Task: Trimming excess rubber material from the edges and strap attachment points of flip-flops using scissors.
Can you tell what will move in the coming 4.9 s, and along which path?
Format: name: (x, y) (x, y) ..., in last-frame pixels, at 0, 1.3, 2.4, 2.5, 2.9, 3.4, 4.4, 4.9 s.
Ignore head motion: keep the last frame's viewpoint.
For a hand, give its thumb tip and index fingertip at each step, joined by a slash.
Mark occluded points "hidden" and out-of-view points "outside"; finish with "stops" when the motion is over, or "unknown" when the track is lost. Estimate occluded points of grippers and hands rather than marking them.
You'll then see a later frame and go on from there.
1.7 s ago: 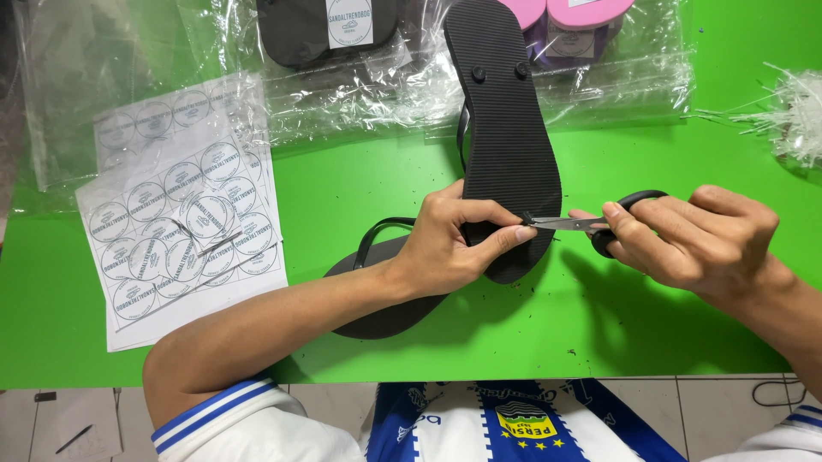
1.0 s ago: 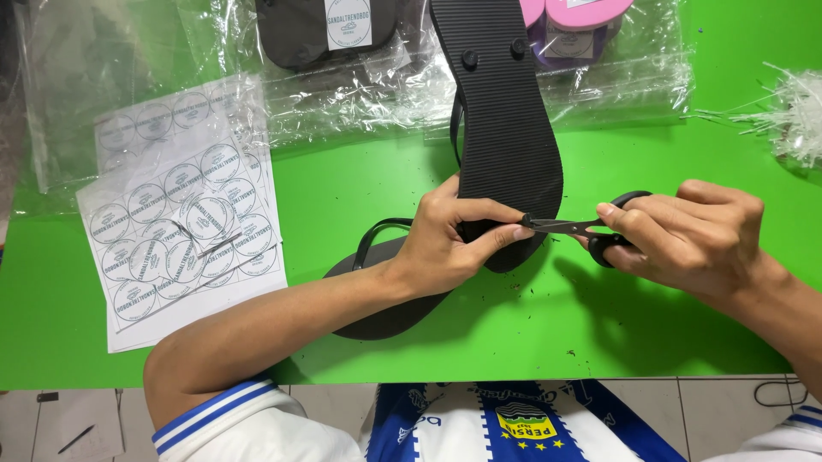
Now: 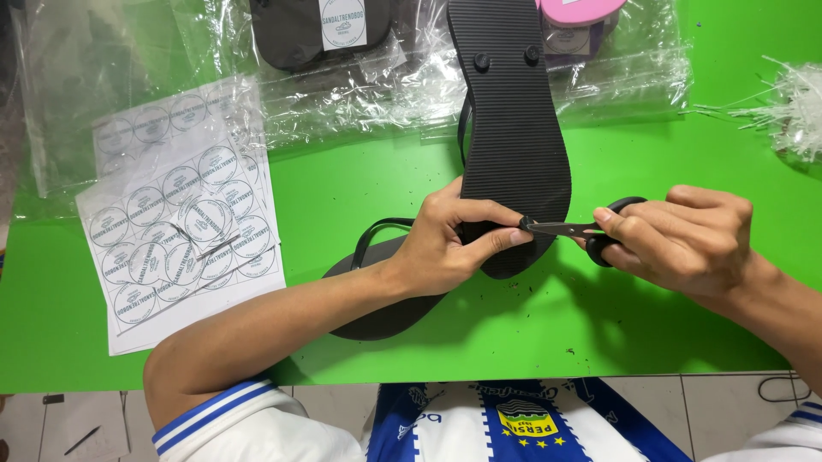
right hand: (592, 230)/(612, 220) (565, 252)/(614, 232) (570, 256)/(615, 224) (570, 261)/(613, 228) (576, 245)/(630, 239) (577, 252)/(613, 226) (602, 239)/(609, 221) (601, 233)/(606, 212)

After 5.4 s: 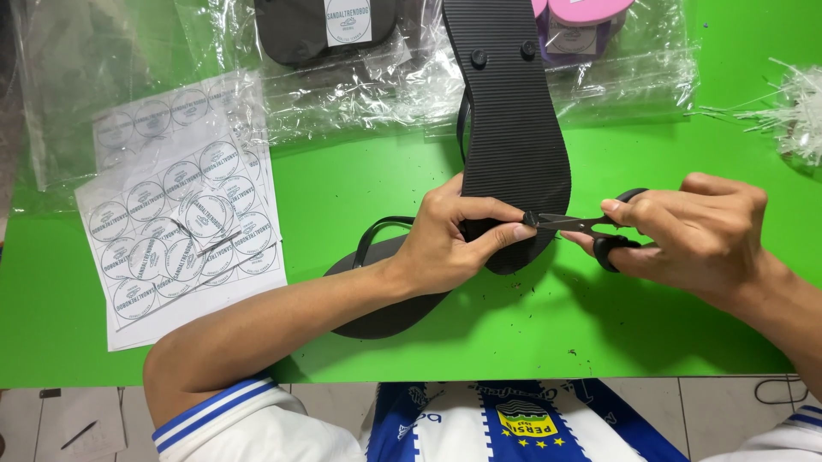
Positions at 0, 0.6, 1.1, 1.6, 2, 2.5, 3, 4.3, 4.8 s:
black flip-flop: (514, 127) (522, 118) (503, 120) (514, 130) (517, 128) (490, 131) (492, 133) (510, 151) (506, 151)
black-handled scissors: (593, 226) (586, 233) (607, 224) (577, 226) (610, 215) (589, 220) stops
left hand: (528, 230)/(527, 222) (516, 231)/(532, 217) (521, 229)/(536, 204) (526, 238)/(545, 215) (534, 237)/(542, 220) (515, 210)/(521, 204) (515, 210)/(521, 204) (522, 228)/(529, 228) (521, 221)/(530, 219)
right hand: (578, 234)/(621, 217) (567, 246)/(616, 225) (569, 254)/(617, 197) (544, 234)/(583, 204) (564, 229)/(617, 206) (563, 237)/(614, 199) (581, 219)/(624, 190) (591, 225)/(601, 201) (588, 235)/(609, 197)

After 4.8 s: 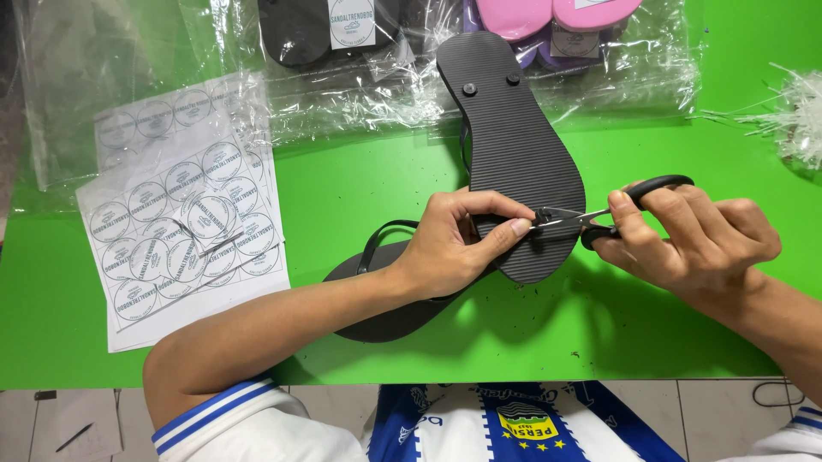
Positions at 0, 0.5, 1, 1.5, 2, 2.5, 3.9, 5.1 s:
black flip-flop: (514, 153) (511, 152) (509, 148) (508, 148) (506, 129) (535, 126) (538, 118) (645, 172)
black-handled scissors: (598, 217) (599, 217) (596, 215) (600, 212) (618, 223) (625, 208) (762, 114) (797, 110)
left hand: (529, 223)/(537, 221) (527, 223)/(534, 222) (527, 220)/(534, 217) (528, 218)/(535, 214) (525, 215)/(531, 209) (547, 248)/(557, 182) (499, 178)/(380, 92) (544, 253)/(557, 228)
right hand: (594, 238)/(616, 200) (618, 221)/(614, 211) (599, 214)/(609, 197) (614, 218)/(617, 202) (588, 251)/(620, 213) (579, 224)/(632, 192) (692, 134)/(748, 82) (767, 91)/(797, 54)

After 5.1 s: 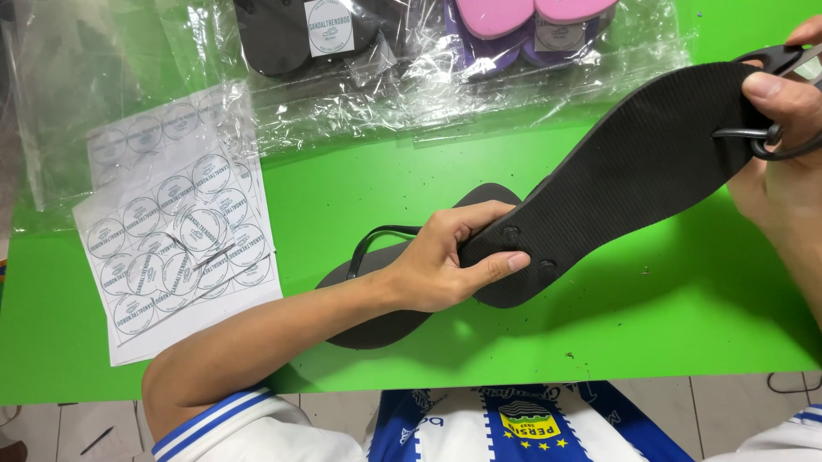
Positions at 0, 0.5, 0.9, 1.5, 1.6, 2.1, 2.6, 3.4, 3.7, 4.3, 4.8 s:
black flip-flop: (629, 169) (630, 167) (636, 169) (630, 164) (627, 164) (613, 169) (563, 100) (584, 101) (595, 107) (612, 115) (614, 117)
black-handled scissors: (789, 98) (786, 98) (788, 109) (790, 107) (785, 102) (775, 106) (775, 146) (580, 259) (580, 263) (586, 254) (596, 256)
left hand: (525, 259)/(540, 232) (523, 258)/(533, 239) (523, 259)/(533, 242) (517, 249)/(526, 247) (515, 244)/(525, 244) (528, 267)/(520, 239) (507, 213)/(495, 183) (511, 221)/(487, 204) (513, 226)/(494, 209) (518, 231)/(502, 211) (518, 233)/(500, 211)
right hand: (756, 79)/(787, 39) (758, 79)/(786, 39) (768, 86)/(790, 39) (763, 80)/(780, 45) (749, 90)/(775, 50) (743, 84)/(763, 48) (670, 201)/(718, 119) (546, 299)/(586, 261) (543, 301)/(589, 261) (556, 286)/(604, 246) (567, 297)/(600, 260)

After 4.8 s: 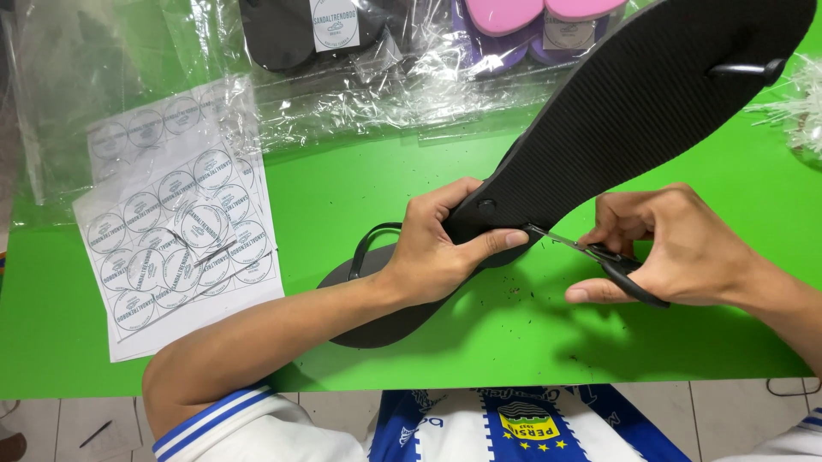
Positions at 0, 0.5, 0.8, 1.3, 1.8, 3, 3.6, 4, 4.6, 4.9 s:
black flip-flop: (623, 121) (629, 147) (633, 160) (620, 120) (621, 125) (502, 99) (522, 109) (516, 107) (539, 114) (538, 112)
black-handled scissors: (601, 261) (598, 265) (599, 264) (596, 257) (596, 268) (578, 252) (578, 264) (577, 260) (585, 263) (588, 259)
left hand: (523, 237)/(504, 214) (522, 248)/(520, 222) (518, 250)/(515, 227) (521, 239)/(488, 223) (521, 243)/(496, 225) (516, 223)/(494, 165) (516, 231)/(501, 190) (518, 231)/(495, 198) (523, 241)/(508, 198) (522, 236)/(508, 199)
right hand: (570, 301)/(605, 265) (578, 302)/(612, 260) (582, 298)/(613, 262) (574, 292)/(613, 264) (578, 305)/(592, 265) (548, 282)/(604, 248) (548, 299)/(605, 269) (549, 287)/(615, 273) (562, 303)/(604, 266) (567, 294)/(611, 268)

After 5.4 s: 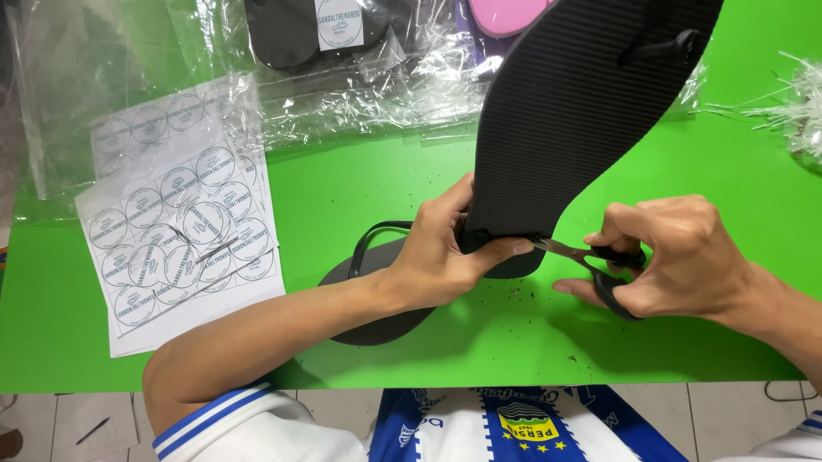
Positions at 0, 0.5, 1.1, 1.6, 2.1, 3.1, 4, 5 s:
black flip-flop: (568, 121) (583, 127) (610, 113) (627, 141) (630, 141) (631, 129) (576, 96) (651, 126)
black-handled scissors: (591, 262) (592, 267) (588, 261) (589, 266) (593, 266) (596, 250) (586, 245) (579, 251)
left hand: (529, 243)/(520, 198) (531, 250)/(519, 208) (531, 244)/(520, 235) (527, 250)/(511, 250) (522, 249)/(498, 250) (513, 239)/(519, 220) (520, 229)/(509, 186) (516, 223)/(521, 215)
right hand: (565, 298)/(612, 258) (564, 305)/(609, 267) (553, 300)/(618, 262) (560, 304)/(605, 258) (565, 299)/(610, 256) (571, 278)/(611, 229) (552, 259)/(584, 230) (549, 277)/(614, 243)

